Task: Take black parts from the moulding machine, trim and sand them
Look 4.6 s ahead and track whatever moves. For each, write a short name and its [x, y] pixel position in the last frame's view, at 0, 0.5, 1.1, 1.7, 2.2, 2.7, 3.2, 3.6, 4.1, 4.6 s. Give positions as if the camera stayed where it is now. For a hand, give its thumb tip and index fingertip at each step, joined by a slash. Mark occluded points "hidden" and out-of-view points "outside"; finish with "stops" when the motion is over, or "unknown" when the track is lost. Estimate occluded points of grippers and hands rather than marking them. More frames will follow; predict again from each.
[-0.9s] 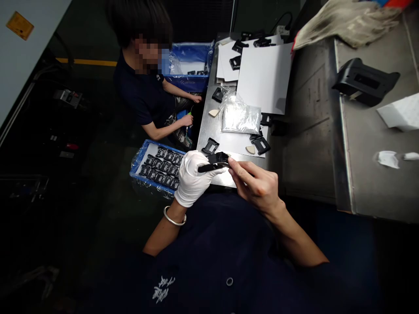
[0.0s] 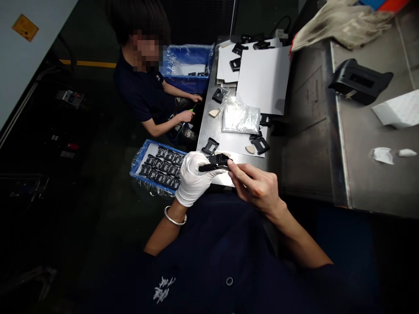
black plastic moulded part: [215, 163] [214, 163] [188, 170] [191, 170] [197, 174] [194, 170] [190, 173] [193, 169] [213, 165] [224, 162]
metal trimming knife: [236, 168] [234, 170] [239, 179] [235, 184] [240, 180] [253, 175] [255, 190] [248, 174] [240, 165] [245, 164]
left hand: [223, 171]/[210, 165] [222, 170]/[208, 165] [186, 157]/[179, 169] [191, 160]/[182, 170] [196, 163]/[188, 173] [194, 161]/[186, 171] [191, 164]/[183, 172] [192, 158]/[184, 169] [205, 153]/[195, 169] [217, 151]/[209, 167]
right hand: [233, 175]/[228, 162] [233, 174]/[229, 160] [236, 180]/[235, 175] [232, 187]/[231, 182] [236, 182]/[235, 178] [250, 178]/[250, 174] [250, 190]/[250, 188] [245, 176]/[244, 172] [240, 170]/[233, 164] [242, 172]/[237, 161]

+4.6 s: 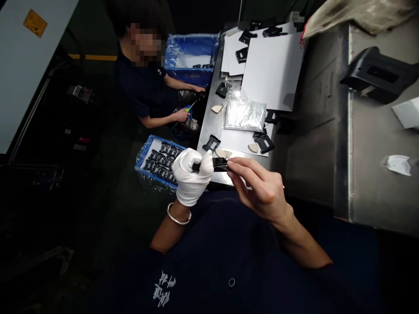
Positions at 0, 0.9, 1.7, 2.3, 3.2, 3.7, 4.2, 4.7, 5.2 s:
black plastic moulded part: [215, 165] [213, 164] [211, 165] [219, 162] [223, 171] [225, 173] stops
metal trimming knife: [236, 168] [233, 169] [241, 171] [246, 173] [238, 173] [236, 177] stops
left hand: [208, 154]/[200, 170] [207, 152]/[198, 168] [219, 159]/[204, 164] [225, 173]/[217, 165] [221, 164]/[221, 171] [225, 166]/[221, 174] [224, 163]/[221, 174] [229, 168]/[221, 175] [228, 167]/[224, 175]
right hand: [233, 176]/[226, 165] [229, 175]/[221, 164] [227, 170]/[224, 165] [236, 170]/[230, 168] [230, 174]/[225, 171] [232, 176]/[224, 174] stops

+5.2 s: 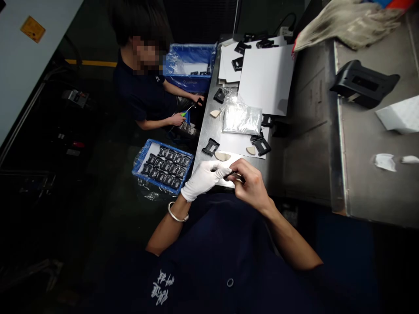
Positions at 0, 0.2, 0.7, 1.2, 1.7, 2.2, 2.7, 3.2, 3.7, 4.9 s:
black plastic moulded part: [228, 176] [229, 176] [231, 174] [231, 172] [231, 171] [233, 171] [234, 173] [235, 171] [234, 169] [232, 176]
metal trimming knife: [238, 178] [238, 177] [239, 176] [239, 174] [239, 174] [243, 173] [247, 174] [253, 174] [262, 179] [260, 180]
left hand: [232, 168]/[227, 176] [234, 169]/[226, 175] [232, 167]/[226, 174] [233, 165]/[226, 172] [234, 164]/[227, 172] [235, 163]/[226, 172] [238, 164]/[225, 174] [235, 162]/[228, 172] [221, 154]/[226, 169] [220, 159]/[225, 173]
right hand: [235, 178]/[230, 175] [235, 177]/[229, 175] [235, 176]/[228, 173] [236, 174]/[229, 171] [237, 173]/[229, 170] [238, 172]/[231, 170] [239, 173]/[234, 172] [242, 171]/[237, 170] [244, 172]/[242, 170] [242, 175]/[241, 174]

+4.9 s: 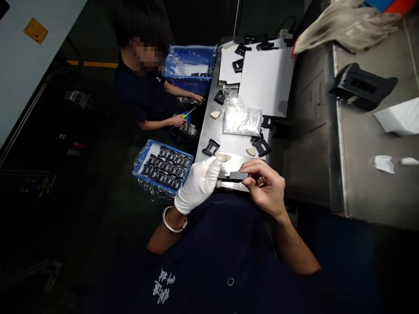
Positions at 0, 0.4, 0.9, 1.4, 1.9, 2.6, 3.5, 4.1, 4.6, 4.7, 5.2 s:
black plastic moulded part: [232, 177] [231, 180] [232, 179] [233, 173] [232, 173] [203, 179] [192, 180] [199, 181] [203, 182] [201, 182] [201, 177]
metal trimming knife: [260, 181] [259, 183] [258, 182] [263, 186] [259, 184] [248, 163] stops
small clear plastic bag: hidden hidden hidden hidden hidden hidden hidden [245, 121] [242, 124] [242, 124] [275, 136]
left hand: [220, 160]/[225, 174] [222, 159]/[228, 172] [220, 162]/[229, 174] [221, 166]/[225, 172] [233, 172]/[227, 171] [206, 180]/[204, 178] [195, 181]/[194, 181] [201, 183]/[200, 181] [205, 184]/[204, 182] [204, 184]/[202, 183] [204, 178]/[202, 178]
right hand: [242, 176]/[241, 175] [240, 178]/[240, 176] [241, 177]/[240, 176] [244, 179]/[243, 179] [240, 179]/[239, 177] [242, 144]/[244, 141] [233, 128]/[237, 128] [248, 124]/[247, 128] [238, 133]/[240, 135] [237, 133]/[240, 134] [277, 130]/[275, 135]

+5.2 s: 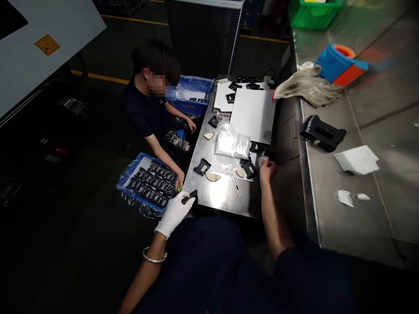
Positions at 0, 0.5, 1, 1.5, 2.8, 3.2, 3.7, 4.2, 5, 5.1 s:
black plastic moulded part: [190, 197] [214, 189] [210, 193] [209, 195] [205, 182] [212, 197] [210, 191] [206, 190] [209, 198] [203, 200]
small clear plastic bag: [261, 161] [218, 198] [218, 213] [221, 216] [215, 191] [216, 197] [211, 196] [206, 197] [209, 204] [203, 205]
left hand: [193, 198]/[191, 198] [220, 194]/[216, 189] [213, 196]/[210, 193] [212, 196]/[209, 193] [206, 185]/[204, 182] [212, 203]/[215, 194] [207, 187]/[208, 190] [207, 195]/[209, 189] [195, 196]/[198, 196] [194, 198]/[196, 198]
right hand: [262, 156]/[261, 160] [216, 190]/[218, 198] [239, 206]/[242, 200] [266, 170]/[269, 165] [223, 186]/[225, 191] [222, 188]/[223, 192] [212, 202]/[212, 206] [207, 199]/[207, 203] [217, 192]/[219, 197] [214, 197]/[216, 199]

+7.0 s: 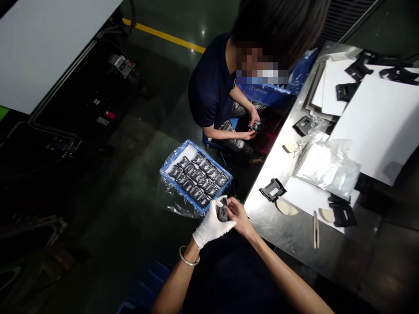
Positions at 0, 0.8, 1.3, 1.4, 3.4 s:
black plastic moulded part: [222, 210] [197, 166] [190, 153] stops
small clear plastic bag: [222, 211] [197, 166] [190, 153] stops

